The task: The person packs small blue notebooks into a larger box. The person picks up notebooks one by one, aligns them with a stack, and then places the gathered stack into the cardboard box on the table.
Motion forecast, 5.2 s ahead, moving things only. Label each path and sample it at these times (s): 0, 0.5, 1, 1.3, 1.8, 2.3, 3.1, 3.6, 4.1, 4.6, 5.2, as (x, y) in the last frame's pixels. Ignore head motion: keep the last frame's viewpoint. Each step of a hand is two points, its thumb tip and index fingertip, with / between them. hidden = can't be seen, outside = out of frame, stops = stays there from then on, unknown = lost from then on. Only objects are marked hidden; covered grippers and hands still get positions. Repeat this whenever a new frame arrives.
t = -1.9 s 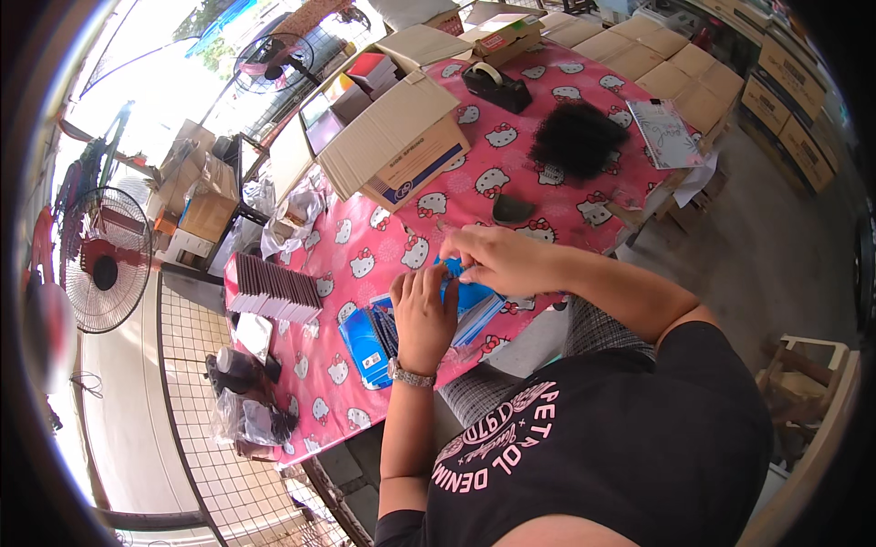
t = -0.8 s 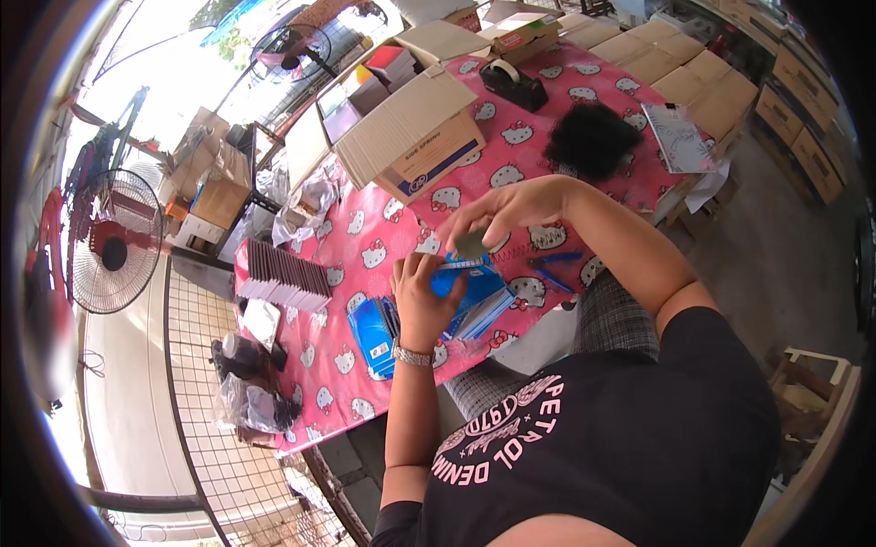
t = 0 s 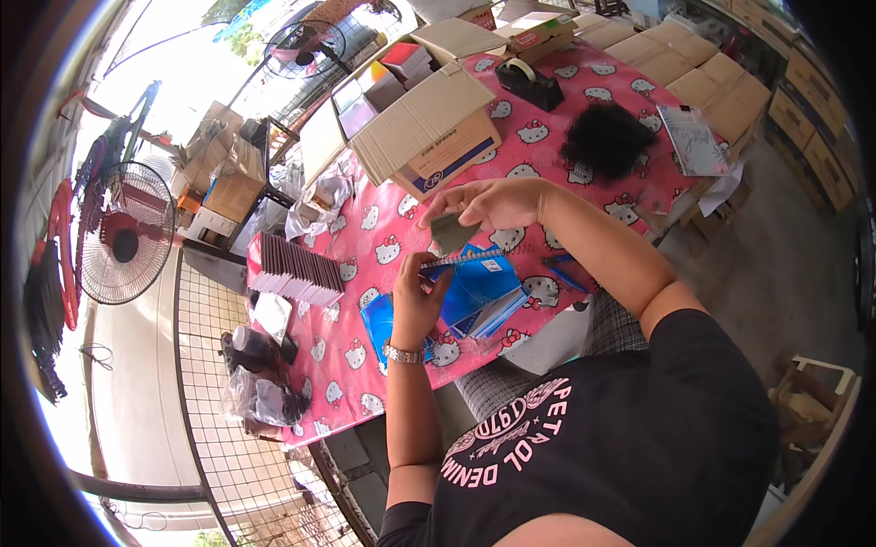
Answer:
dark green rubber pad: (452, 232) (543, 211) (543, 211) (543, 211) (543, 211) (543, 211) (543, 211) (543, 211) (543, 211) (533, 208) (491, 235)
blue-handled pliers: (560, 268) (557, 265) (466, 284) (454, 301) (559, 272) stops
small blue spiral notebook: (468, 278) (472, 266) (455, 245) (426, 255) (381, 326) stops
left hand: (449, 269)/(435, 255) (436, 265)/(432, 260) (433, 271)/(428, 260) (412, 288)/(403, 274) (371, 354)/(360, 351) (501, 302)/(502, 284) (477, 275)/(474, 264) (476, 274)/(472, 264) (484, 272)/(478, 257) (475, 278)/(463, 268) (480, 276)/(458, 265)
right hand: (460, 219)/(427, 226) (554, 273)/(554, 238) (478, 300)/(464, 263) (456, 300)/(445, 293) (558, 244)/(561, 232) (577, 186)/(577, 181) (505, 255)/(492, 249) (502, 258)/(495, 262) (498, 264)/(487, 236) (529, 216)/(536, 193) (495, 239)/(458, 231)

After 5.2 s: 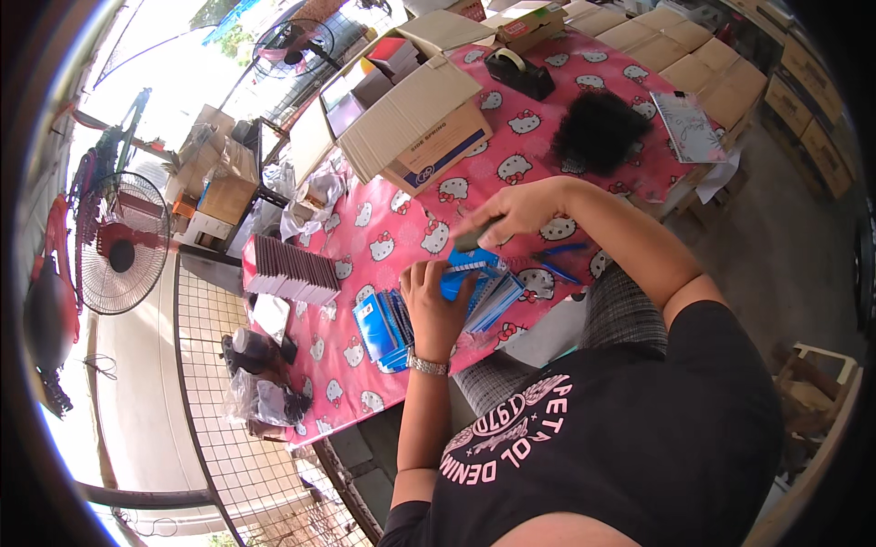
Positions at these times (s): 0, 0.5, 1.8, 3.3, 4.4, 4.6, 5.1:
dark green rubber pad: (475, 235) (456, 238) (518, 209) stops
blue-handled pliers: (553, 260) (553, 260) (497, 264) (558, 255) stops
small blue spiral notebook: (461, 279) (452, 283) (450, 273) (373, 332) stops
left hand: (469, 275)/(447, 265) (456, 281)/(438, 265) (415, 283)/(413, 281) (449, 282)/(438, 271) (438, 282)/(436, 258) (432, 290)/(434, 261) (454, 275)/(450, 255)
right hand: (481, 238)/(444, 231) (466, 246)/(434, 239) (510, 274)/(500, 240) (556, 183)/(557, 173) (469, 284)/(465, 244) (498, 250)/(489, 218) (476, 265)/(463, 252)

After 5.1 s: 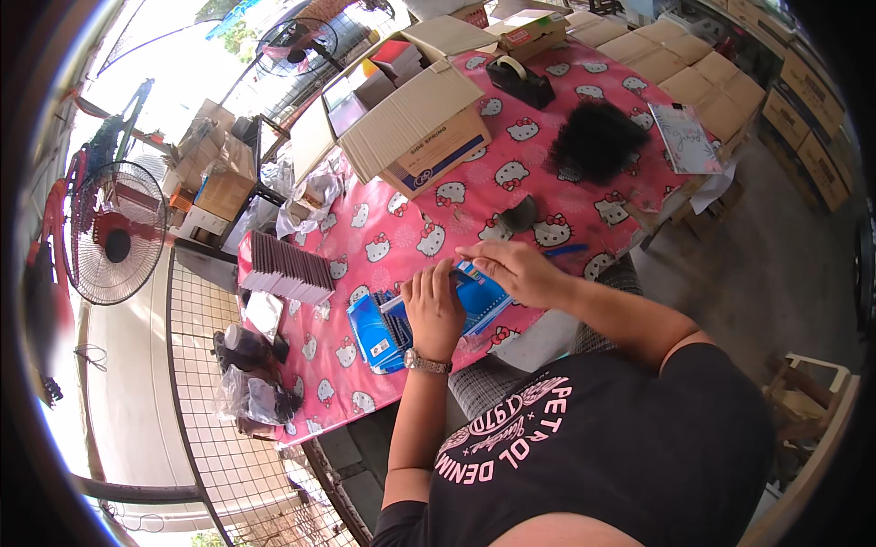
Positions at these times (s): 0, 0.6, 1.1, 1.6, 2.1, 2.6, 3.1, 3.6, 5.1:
dark green rubber pad: (519, 213) (519, 213) (519, 213) (473, 234) (470, 265) (447, 255) (434, 269) (424, 265) (536, 221)
blue-handled pliers: (561, 252) (561, 252) (561, 252) (561, 252) (561, 252) (561, 252) (561, 252) hidden (430, 303)
small blue spiral notebook: (463, 280) (459, 280) (461, 279) (452, 292) (458, 292) (456, 303) (456, 300) (461, 302) (444, 264)
left hand: (451, 276)/(448, 257) (459, 277)/(451, 251) (463, 281)/(454, 269) (462, 286)/(443, 276) (477, 291)/(447, 280) (437, 299)/(425, 283) (435, 295)/(423, 284) (433, 294)/(413, 285) (416, 279)/(414, 278)
right hand: (474, 267)/(461, 253) (479, 275)/(467, 261) (474, 250)/(462, 246) (476, 233)/(453, 240) (488, 271)/(467, 263) (463, 264)/(438, 266) (448, 276)/(429, 275) (436, 269)/(424, 273) (468, 317)/(456, 278)

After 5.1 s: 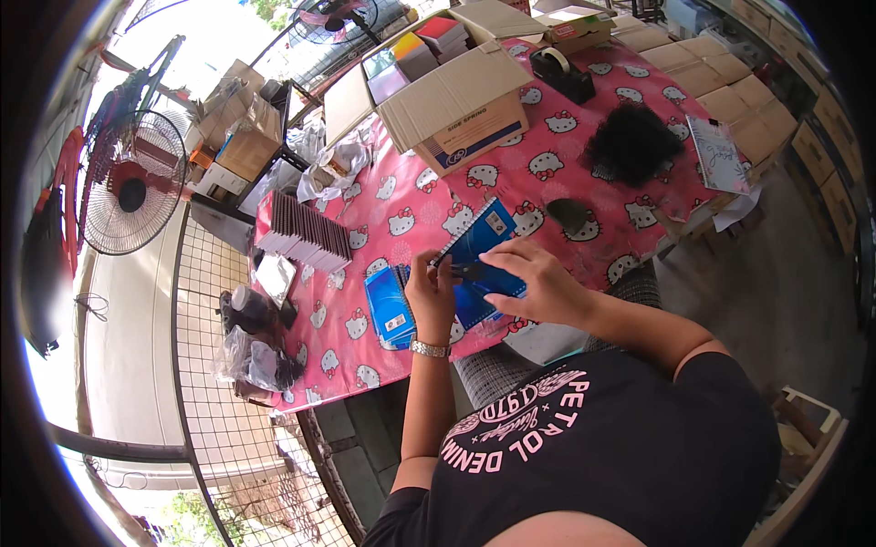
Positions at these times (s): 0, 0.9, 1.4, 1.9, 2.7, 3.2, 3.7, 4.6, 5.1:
dark green rubber pad: (568, 213) (568, 213) (568, 213) (568, 213) (568, 213) (568, 213) (568, 213) (548, 216) (483, 252)
blue-handled pliers: (482, 275) (479, 298) (575, 273) stops
small blue spiral notebook: (476, 243) (450, 239) (378, 294) stops
left hand: (443, 256)/(440, 255) (427, 275)/(423, 264) (376, 318)/(365, 315) (492, 299)/(498, 284) (483, 270)/(476, 260) (481, 270)/(478, 258) (486, 269)/(479, 253) (479, 280)/(475, 264) (485, 277)/(463, 265)
right hand: (494, 299)/(487, 259) (478, 295)/(467, 293) (569, 256)/(571, 238) (607, 179)/(608, 172) (507, 257)/(495, 246) (520, 251)/(501, 247) (508, 258)/(491, 239) (556, 231)/(552, 206) (505, 259)/(493, 249)

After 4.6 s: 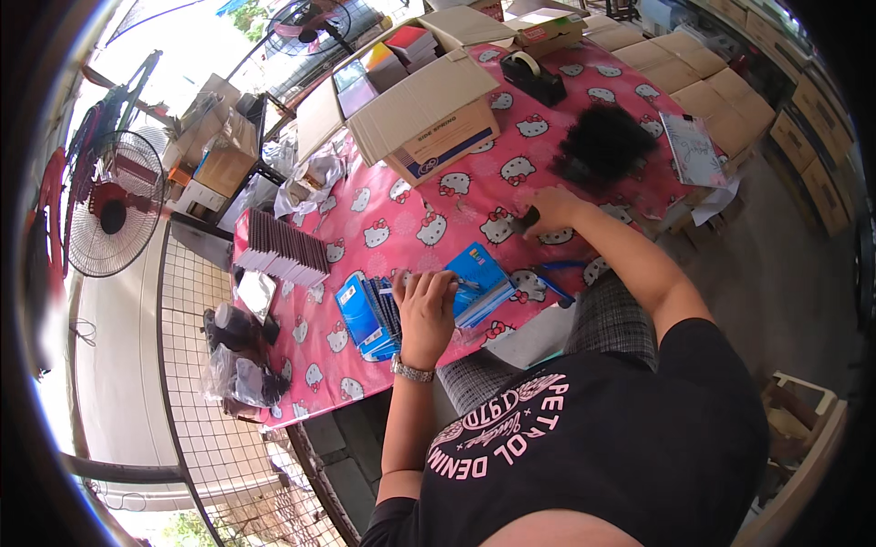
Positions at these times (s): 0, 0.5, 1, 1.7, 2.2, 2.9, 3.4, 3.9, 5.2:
dark green rubber pad: (524, 220) (457, 260) (445, 254) (424, 260) (437, 229) (544, 203) stops
blue-handled pliers: (550, 276) (550, 276) (550, 276) (550, 276) (550, 276) (524, 258) (443, 305) (542, 254) hidden
small blue spiral notebook: (461, 286) (450, 286) (444, 290) (446, 291) (452, 281) (449, 278) (424, 256) (372, 314) hidden
stack of blue spiral notebooks: hidden hidden hidden hidden hidden hidden hidden (384, 312) (384, 264)
left hand: (454, 288)/(450, 272) (461, 285)/(438, 274) (455, 284)/(432, 272) (426, 285)/(409, 272) (422, 282)/(409, 273) (411, 287)/(405, 282) (413, 293)/(406, 282) (357, 275)/(351, 265) (366, 259)/(368, 240)
right hand: (533, 235)/(527, 210) (479, 267)/(468, 257) (468, 260)/(449, 263) (445, 259)/(426, 263) (443, 243)/(441, 230) (522, 266)/(522, 231) (444, 319)/(436, 300) (539, 255)/(540, 235) (414, 284)/(401, 200)

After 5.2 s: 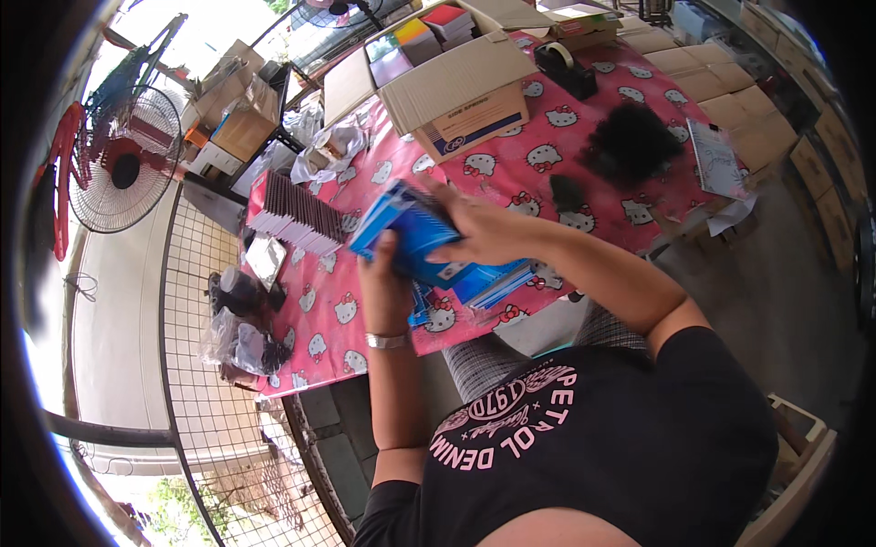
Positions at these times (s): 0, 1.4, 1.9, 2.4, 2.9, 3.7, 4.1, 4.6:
stack of blue spiral notebooks: (407, 235) (336, 345) stops
stack of blue spiral notebooks: (419, 304) (419, 304) (410, 293) (393, 329) (446, 217) (473, 230) (482, 233) (342, 286)
left hand: (386, 230)/(388, 212) (337, 326)/(334, 336) (349, 284)/(357, 285) (376, 320)/(373, 313) (459, 243)/(435, 211) (504, 255)/(431, 216) (517, 266)/(452, 225) (302, 287)/(331, 281)
right hand: (433, 259)/(426, 174) (403, 339)/(410, 299) (406, 295)/(432, 271) (392, 330)/(402, 319) (482, 266)/(463, 150) (491, 273)/(487, 182) (505, 271)/(486, 204) (337, 302)/(354, 275)

